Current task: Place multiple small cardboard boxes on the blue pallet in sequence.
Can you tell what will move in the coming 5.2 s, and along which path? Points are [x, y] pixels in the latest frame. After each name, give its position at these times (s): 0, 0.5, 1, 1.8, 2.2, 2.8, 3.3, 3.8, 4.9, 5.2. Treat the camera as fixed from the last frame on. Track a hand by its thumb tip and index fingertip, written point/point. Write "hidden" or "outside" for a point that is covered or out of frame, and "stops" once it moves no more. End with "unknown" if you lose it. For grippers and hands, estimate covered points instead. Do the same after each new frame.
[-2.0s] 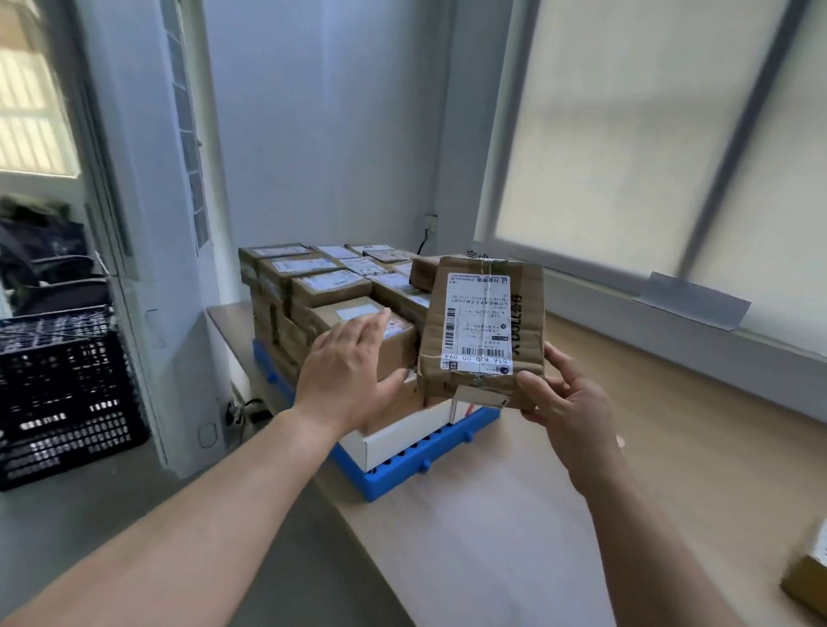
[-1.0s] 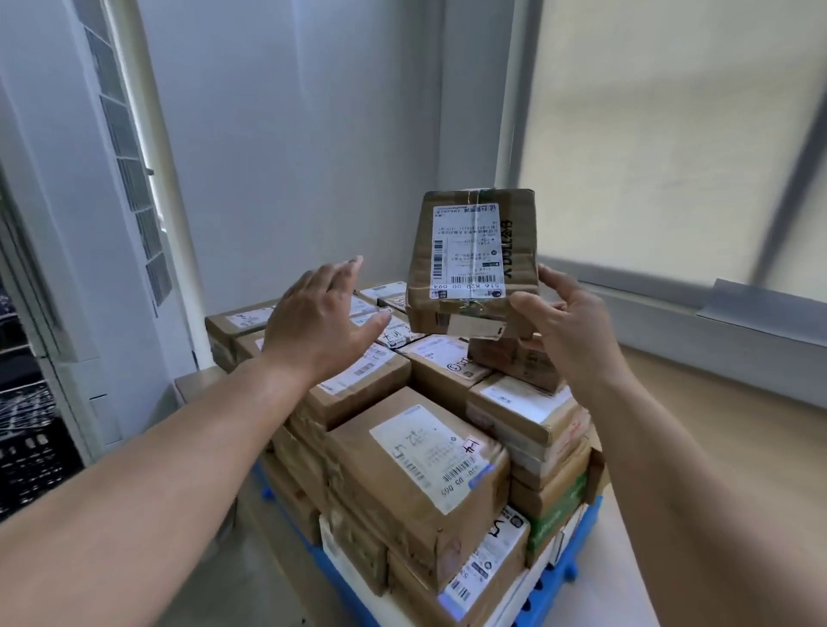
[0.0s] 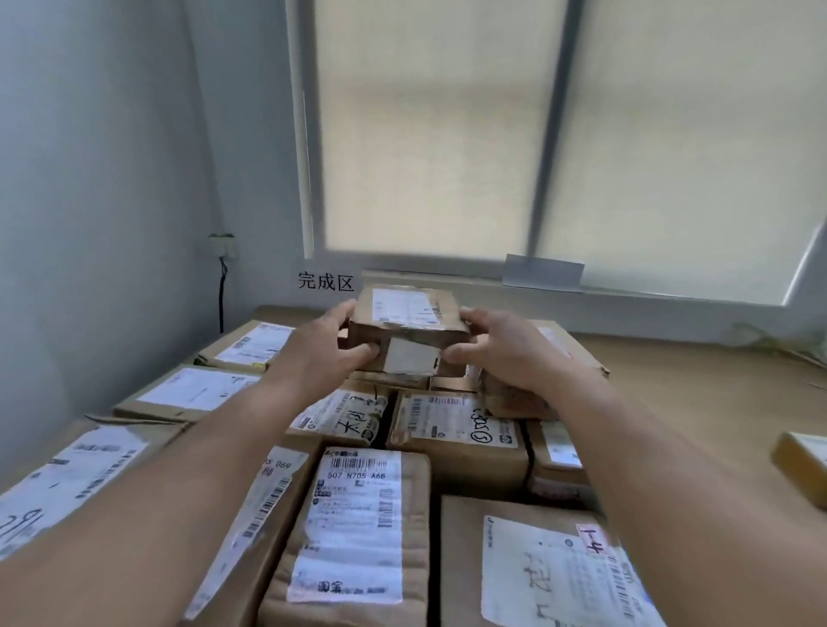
brown cardboard box with white label and side sticker: [407, 330] [415, 356] [416, 361] [405, 371] stops
narrow cardboard box with bold handwriting on its label: [804, 465] [804, 465] [804, 465] [804, 465] [804, 465] [804, 465] [804, 465] [804, 465] outside outside
left hand: [375, 342]/[361, 292] [373, 377]/[375, 348] [364, 378]/[372, 338] [719, 429]/[654, 363] outside outside outside outside/[825, 451] outside outside
right hand: [445, 351]/[453, 315] [455, 367]/[454, 361] [454, 378]/[448, 326] [758, 431]/[729, 379] outside outside outside outside outside outside

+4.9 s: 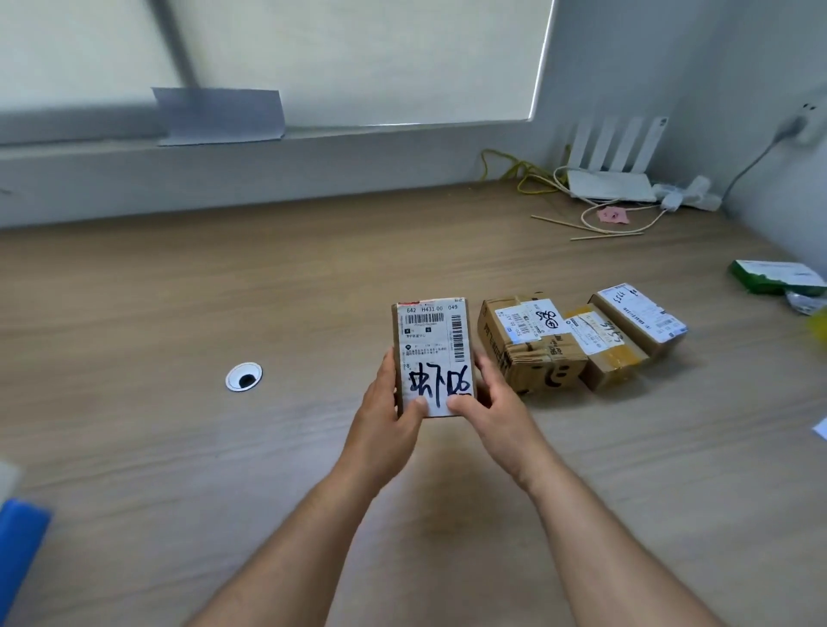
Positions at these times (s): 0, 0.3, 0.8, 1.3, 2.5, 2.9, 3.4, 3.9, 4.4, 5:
narrow cardboard box with bold handwriting on its label: [433, 357] [419, 377] outside hidden hidden hidden hidden hidden hidden hidden
left hand: [417, 400]/[414, 340] [356, 439]/[317, 364] outside unknown
right hand: [449, 401]/[460, 343] [445, 444]/[460, 347] outside/[268, 494] unknown

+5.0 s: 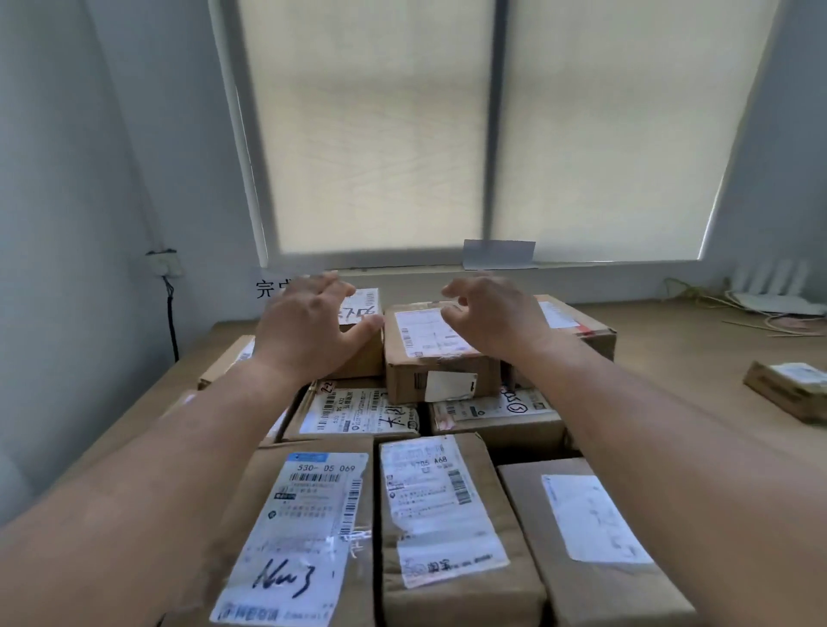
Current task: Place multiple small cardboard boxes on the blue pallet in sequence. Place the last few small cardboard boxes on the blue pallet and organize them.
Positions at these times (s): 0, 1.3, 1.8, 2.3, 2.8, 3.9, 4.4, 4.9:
taped cardboard box with smiley print: [791, 388] [791, 388] [791, 388] [791, 388] [791, 388] [775, 404] [803, 406] [822, 406]
left hand: [384, 313]/[351, 286] outside outside outside outside [796, 394]/[769, 384] outside/[804, 386] outside/[799, 402]
right hand: [445, 299]/[441, 283] outside outside outside outside [822, 400]/[805, 386] outside outside

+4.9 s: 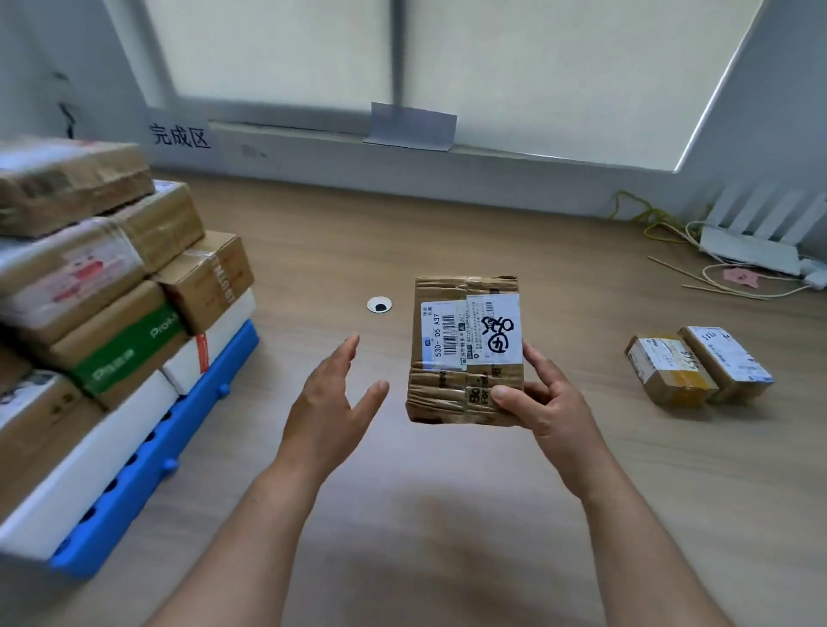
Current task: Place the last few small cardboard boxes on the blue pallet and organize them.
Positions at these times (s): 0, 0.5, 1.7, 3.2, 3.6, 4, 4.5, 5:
taped cardboard box with smiley print: [467, 349] [376, 336] outside outside outside outside outside outside
left hand: [385, 380]/[354, 327] [273, 413]/[226, 351] outside outside outside outside outside outside
right hand: [492, 391]/[512, 336] [411, 386]/[425, 321] outside outside outside outside outside outside

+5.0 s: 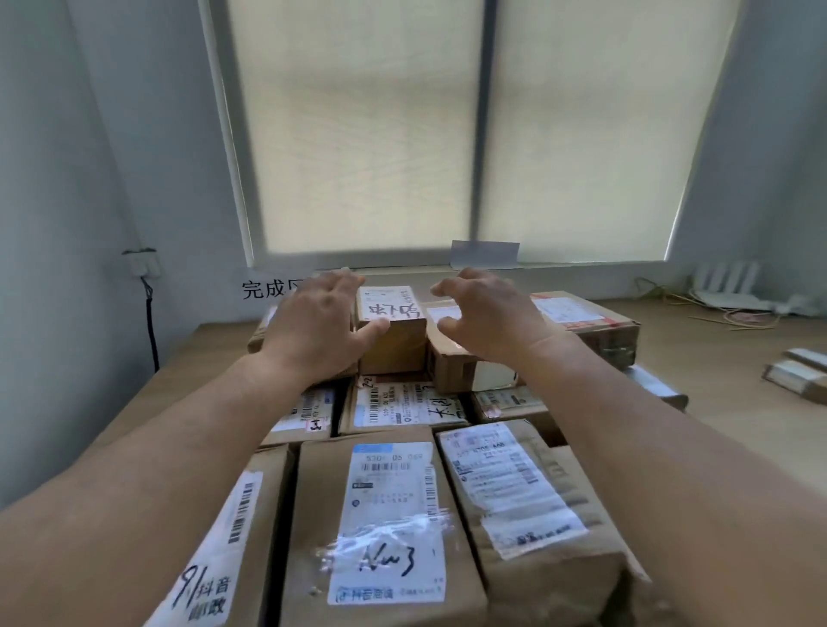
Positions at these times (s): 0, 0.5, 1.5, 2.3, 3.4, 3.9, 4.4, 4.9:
left hand: [388, 315]/[363, 266] [659, 328]/[624, 273] outside outside outside [820, 373]/[783, 370] [815, 391]/[789, 377] outside/[814, 360]
right hand: [438, 311]/[428, 279] [727, 332]/[700, 302] outside outside outside outside outside/[816, 383] outside

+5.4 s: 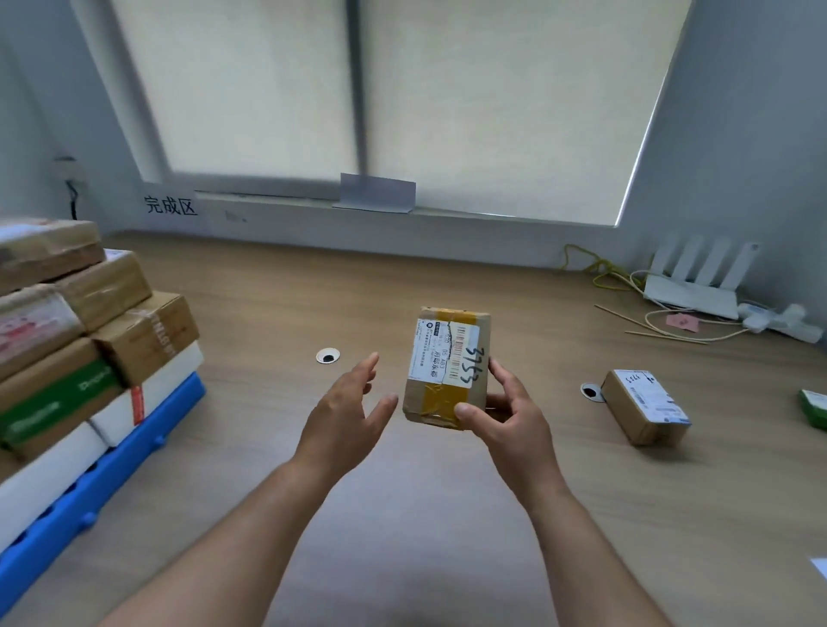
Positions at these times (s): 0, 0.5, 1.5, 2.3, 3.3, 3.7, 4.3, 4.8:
small cardboard box with yellow tape: [447, 367] [222, 376] [72, 283] outside outside outside stops
left hand: [392, 392]/[374, 348] [146, 425]/[111, 357] outside outside outside outside outside outside
right hand: [457, 407]/[487, 356] [216, 431]/[264, 353] [52, 322]/[109, 259] outside outside outside outside outside

